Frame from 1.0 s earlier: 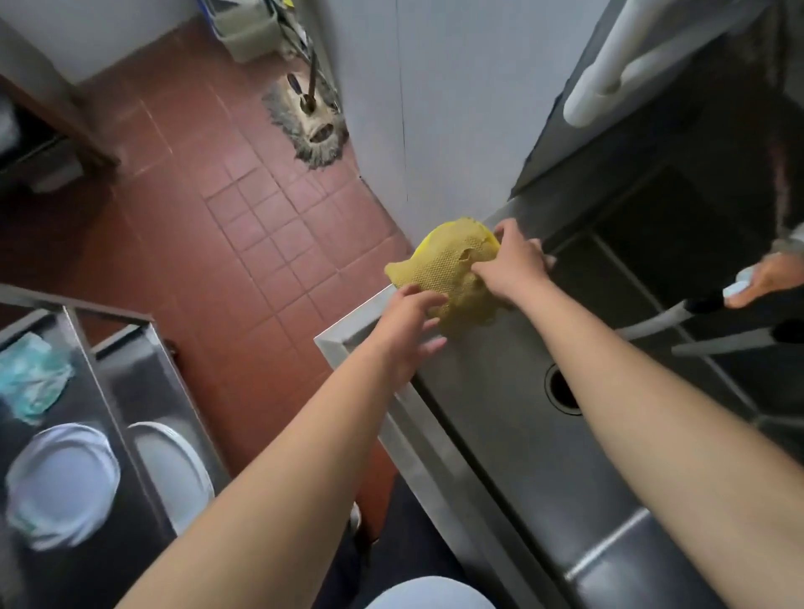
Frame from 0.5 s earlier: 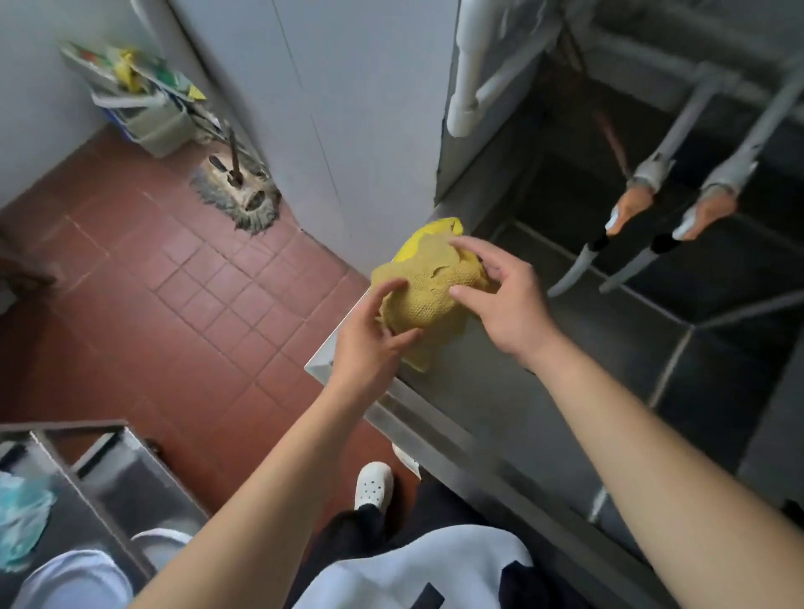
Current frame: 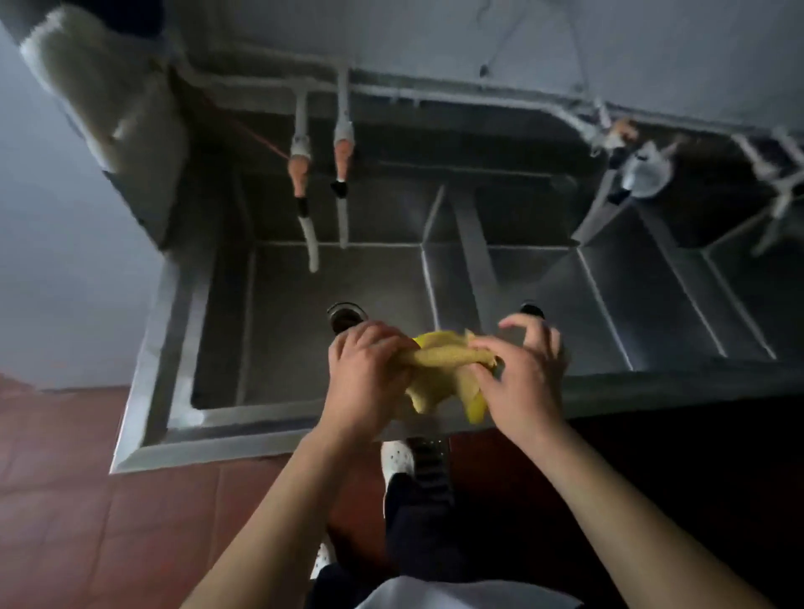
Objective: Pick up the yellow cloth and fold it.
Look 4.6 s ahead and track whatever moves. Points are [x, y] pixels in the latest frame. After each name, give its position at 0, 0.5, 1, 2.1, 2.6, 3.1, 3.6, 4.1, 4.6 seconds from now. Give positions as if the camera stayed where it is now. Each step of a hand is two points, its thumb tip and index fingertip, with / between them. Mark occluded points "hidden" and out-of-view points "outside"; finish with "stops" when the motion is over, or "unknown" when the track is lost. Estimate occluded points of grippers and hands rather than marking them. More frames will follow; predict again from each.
yellow cloth bundle: [445, 370] [784, 429] outside outside outside outside outside outside outside
left hand: [414, 375]/[422, 350] [769, 401]/[791, 381] outside outside outside outside outside outside outside
right hand: [471, 370]/[470, 350] outside outside outside outside outside outside outside outside

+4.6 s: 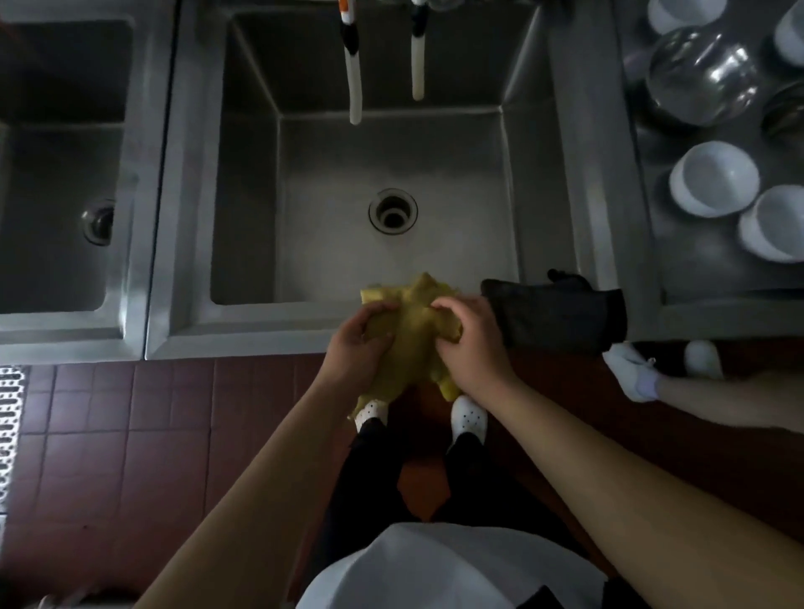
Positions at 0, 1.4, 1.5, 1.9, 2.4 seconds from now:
yellow cloth bundle: [408, 342] [436, 267] [429, 272] [424, 344] [435, 289]
left hand: [390, 335]/[400, 306] [411, 259]/[412, 204] [407, 276]/[407, 221] [395, 328]/[402, 284] [406, 311]/[407, 265]
right hand: [439, 341]/[432, 307] [467, 253]/[467, 223] [460, 270]/[476, 245] [442, 321]/[433, 324] [469, 298]/[484, 245]

